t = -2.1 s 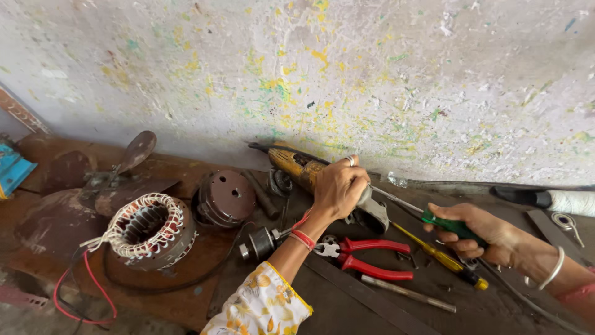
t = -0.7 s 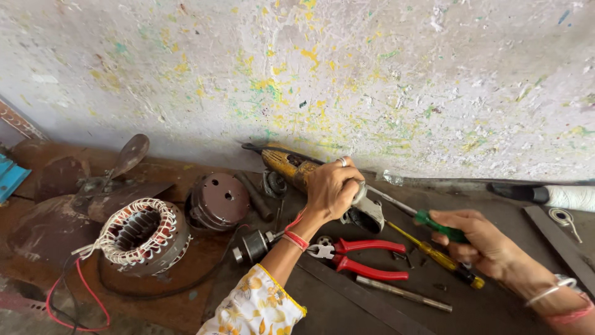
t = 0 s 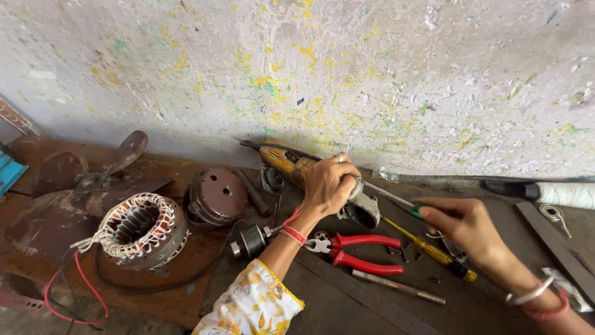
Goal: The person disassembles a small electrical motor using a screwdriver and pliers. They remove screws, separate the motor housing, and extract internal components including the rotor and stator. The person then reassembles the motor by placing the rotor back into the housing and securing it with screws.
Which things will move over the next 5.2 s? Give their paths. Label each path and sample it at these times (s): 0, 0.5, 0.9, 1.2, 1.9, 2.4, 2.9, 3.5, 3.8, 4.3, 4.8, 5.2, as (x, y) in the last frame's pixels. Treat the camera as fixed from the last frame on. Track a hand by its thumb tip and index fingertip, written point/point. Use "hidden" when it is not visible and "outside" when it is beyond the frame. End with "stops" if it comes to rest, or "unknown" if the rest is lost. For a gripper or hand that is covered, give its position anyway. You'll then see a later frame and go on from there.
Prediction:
green-handled screwdriver: (417, 209) (426, 209) (428, 209) (428, 201) (428, 205) (429, 206) (427, 210) (427, 213) (427, 212) (427, 210) (431, 211) (425, 221)
left hand: (352, 177)/(356, 179) (397, 196)/(394, 193) (397, 200)/(395, 197) (398, 199)/(396, 191) (395, 197)/(392, 190) (391, 196)/(391, 191) (392, 202)/(389, 194) (389, 203)/(389, 193) (367, 171)/(381, 157) (389, 190)/(397, 180) (392, 196)/(397, 176) (392, 195)/(393, 183)
right hand: (432, 218)/(422, 200) (429, 216)/(422, 196) (450, 210)/(440, 220) (444, 220)/(449, 191) (449, 209)/(442, 205) (450, 211)/(444, 207) (449, 214)/(447, 231) (435, 229)/(436, 208) (436, 222)/(440, 208) (433, 225)/(442, 202) (444, 227)/(444, 207) (436, 228)/(438, 205)

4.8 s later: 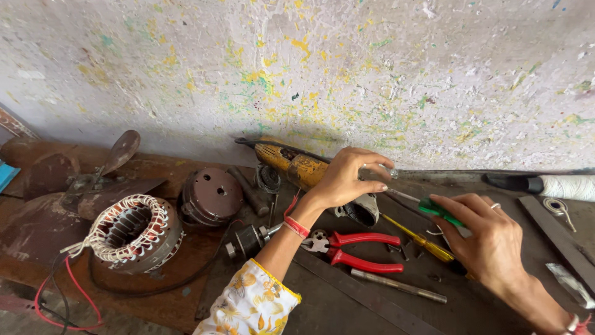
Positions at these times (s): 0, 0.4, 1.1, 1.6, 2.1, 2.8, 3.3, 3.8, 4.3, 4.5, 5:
green-handled screwdriver: (425, 205) (419, 214) (418, 209) (415, 208) (418, 210) (417, 215) (443, 199) (438, 204) (439, 200) (441, 201) (437, 204)
small dark screw: hidden hidden hidden hidden hidden hidden hidden hidden (421, 233) (420, 253) (420, 253)
left hand: (384, 190)/(390, 170) (384, 190)/(385, 177) (383, 192)/(392, 172) (383, 192)/(393, 175) (381, 192)/(392, 176) (381, 193)/(389, 178) (371, 175)/(377, 168) (363, 180)/(362, 180) (422, 231)/(422, 225) (416, 214)/(417, 209) (328, 176)/(339, 173)
right hand: (438, 221)/(438, 200) (430, 222)/(432, 198) (441, 220)/(423, 203) (436, 226)/(417, 203) (429, 224)/(422, 203) (418, 226)/(410, 212) (441, 210)/(448, 190) (438, 215)/(442, 196) (441, 214)/(446, 195) (440, 213)/(446, 196) (436, 215)/(439, 196)

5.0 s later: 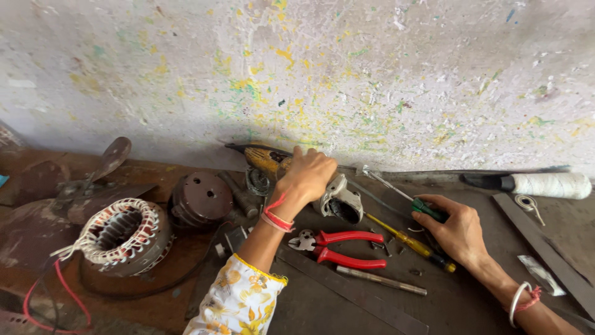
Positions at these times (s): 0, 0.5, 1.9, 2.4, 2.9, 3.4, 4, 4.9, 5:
green-handled screwdriver: (417, 204) (413, 205) (418, 204) (421, 203) (426, 196) (408, 210) (404, 206) (407, 201) (408, 202)
yellow angle grinder: (299, 174) (302, 174) (304, 172) (307, 174) (308, 179) (318, 162) stops
left hand: (316, 178)/(326, 175) (306, 191)/(327, 159) (313, 188)/(327, 160) (310, 200)/(332, 173) (311, 199)/(319, 165) (323, 189)/(334, 157) (342, 192)/(342, 147) stops
right hand: (417, 214)/(420, 196) (412, 215)/(415, 196) (414, 218)/(426, 198) (417, 215)/(428, 199) (421, 205)/(432, 191) (407, 222)/(412, 202) (402, 217)/(407, 199) (417, 201)/(409, 195) (419, 202)/(409, 195)

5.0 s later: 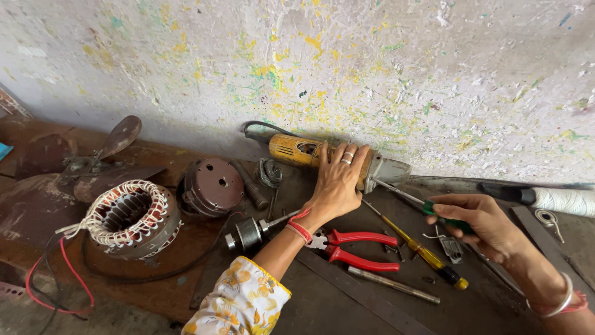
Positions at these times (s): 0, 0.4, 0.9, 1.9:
left hand: (356, 190)/(363, 144) (347, 182)/(360, 144) (346, 178)/(365, 145) (354, 182)/(368, 147)
right hand: (442, 208)/(430, 200) (431, 197)/(426, 214) (426, 215)/(430, 198) (431, 209)/(428, 212)

